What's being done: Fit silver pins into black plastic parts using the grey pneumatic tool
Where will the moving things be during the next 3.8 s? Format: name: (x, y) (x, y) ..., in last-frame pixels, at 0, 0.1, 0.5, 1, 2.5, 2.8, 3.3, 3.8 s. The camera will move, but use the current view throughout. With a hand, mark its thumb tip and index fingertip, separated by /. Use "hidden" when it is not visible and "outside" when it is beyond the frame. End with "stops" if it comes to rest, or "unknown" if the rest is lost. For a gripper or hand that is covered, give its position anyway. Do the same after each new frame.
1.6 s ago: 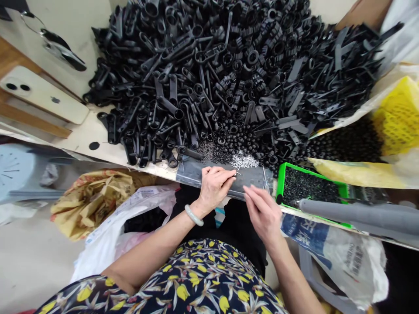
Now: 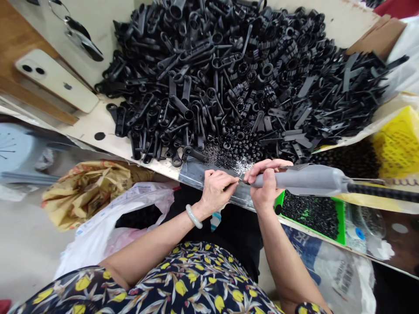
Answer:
grey pneumatic tool: (301, 180) (301, 180) (294, 178) (277, 169) (342, 220) stops
left hand: (238, 182)/(239, 184) (238, 183)/(239, 184) (238, 183)/(238, 183) (237, 183)/(236, 185) (137, 224)/(142, 217) (180, 193)/(186, 190) (197, 157)/(201, 157) (193, 158)/(186, 147)
right hand: (266, 167)/(271, 170) (267, 167)/(271, 170) (261, 167)/(265, 170) (242, 165)/(246, 176) (265, 201)/(265, 196) (231, 172)/(229, 174) (220, 165)/(222, 168) (210, 166)/(212, 169)

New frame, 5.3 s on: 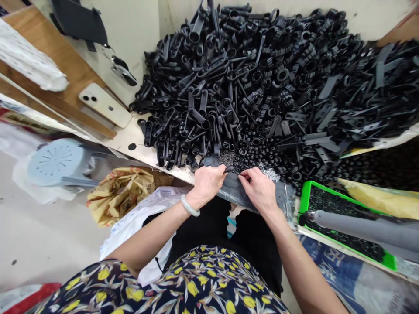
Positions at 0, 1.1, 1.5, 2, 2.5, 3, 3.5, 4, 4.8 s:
black plastic ring-ended part: (226, 169) (227, 177) (229, 180) (231, 186) (235, 191) (237, 192) (243, 194) (244, 197) (243, 198)
left hand: (225, 174)/(221, 174) (244, 178)/(236, 185) (246, 184)/(240, 189) (248, 186)/(239, 193) (250, 189)/(240, 197) (252, 192)/(244, 197) (252, 193)/(252, 200) (248, 193)/(251, 203) (246, 195)/(250, 205)
right hand: (241, 176)/(242, 177) (244, 183)/(240, 182) (246, 187)/(243, 187) (247, 192)/(242, 185) (250, 194)/(247, 188) (252, 196)/(251, 192) (257, 198)/(257, 195) (255, 198)/(255, 194) (253, 198)/(254, 196)

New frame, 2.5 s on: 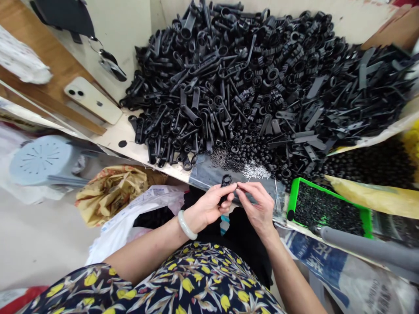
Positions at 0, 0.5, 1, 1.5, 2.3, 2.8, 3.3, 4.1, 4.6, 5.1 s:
black plastic ring-ended part: (225, 187) (227, 188) (232, 190) (233, 194) (233, 194) (233, 194) (231, 195) (229, 196) stops
left hand: (240, 185)/(231, 193) (242, 188)/(234, 194) (242, 189)/(242, 196) (238, 189)/(241, 199) (237, 191)/(240, 201) (238, 190)/(237, 200) (236, 193)/(236, 201) (235, 195)/(236, 203) stops
right hand: (240, 190)/(237, 184) (242, 193)/(241, 188) (247, 194)/(247, 191) (246, 194)/(245, 191) (243, 195)/(244, 192) (240, 196)/(239, 193) (240, 198)/(234, 193) (237, 198)/(233, 194) stops

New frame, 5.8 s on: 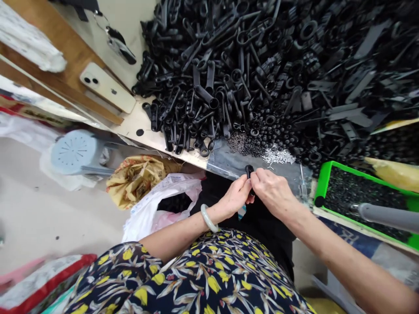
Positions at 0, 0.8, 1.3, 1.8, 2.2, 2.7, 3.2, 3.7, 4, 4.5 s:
black plastic ring-ended part: (250, 178) (248, 183) (245, 164) (251, 165) (250, 160) (251, 167) (247, 168) (247, 176) (252, 173) (256, 178)
flat black plastic cover strip: hidden hidden (359, 137) (329, 122) (265, 170) (260, 178) (253, 178) (252, 185) (256, 182) hidden
left hand: (257, 178)/(251, 190) (255, 179)/(258, 180) (254, 167)/(253, 172) (259, 161)/(259, 157) (259, 166)/(258, 152) (262, 171)/(263, 162) (255, 169)/(261, 166) (258, 183)/(256, 172) (261, 181)/(262, 170) (263, 184)/(259, 188)
right hand: (261, 183)/(256, 185) (276, 180)/(267, 172) (351, 135)/(358, 122) (327, 116)/(330, 120) (277, 172)/(272, 183) (265, 179)/(258, 191) (248, 185)/(250, 183) (250, 195)/(247, 185) (253, 190)/(249, 189) (255, 183)/(249, 168)

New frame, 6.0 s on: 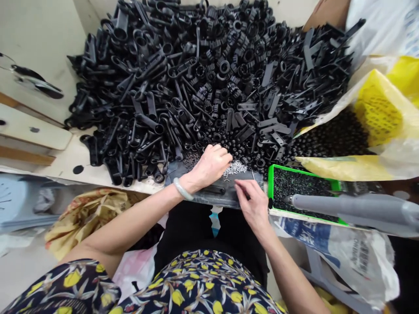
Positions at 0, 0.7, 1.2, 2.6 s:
grey pneumatic tool: (354, 208) (354, 208) (354, 208) (291, 187)
small silver pin: hidden (227, 180) (225, 188) hidden
left hand: (228, 163)/(228, 165) (224, 194)/(228, 191) (222, 193)/(226, 189) (223, 192)/(225, 193)
right hand: (236, 187)/(232, 182) (230, 180)/(228, 182) (229, 190)/(228, 189) (247, 182)/(252, 178)

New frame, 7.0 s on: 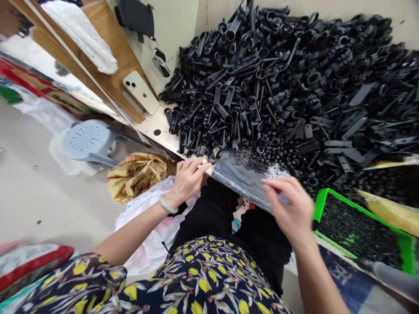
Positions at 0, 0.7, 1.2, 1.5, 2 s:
black plastic ring-ended part: (211, 152) (215, 154) (232, 163) (234, 162) (232, 174)
left hand: (201, 174)/(210, 167) (213, 163)/(216, 157) (235, 168)/(233, 166) (240, 149)/(238, 161) (235, 167)/(237, 168)
right hand: (257, 184)/(254, 181) (237, 172)/(236, 173) (251, 178)/(249, 179) (252, 171)/(251, 171) (252, 171)/(252, 173)

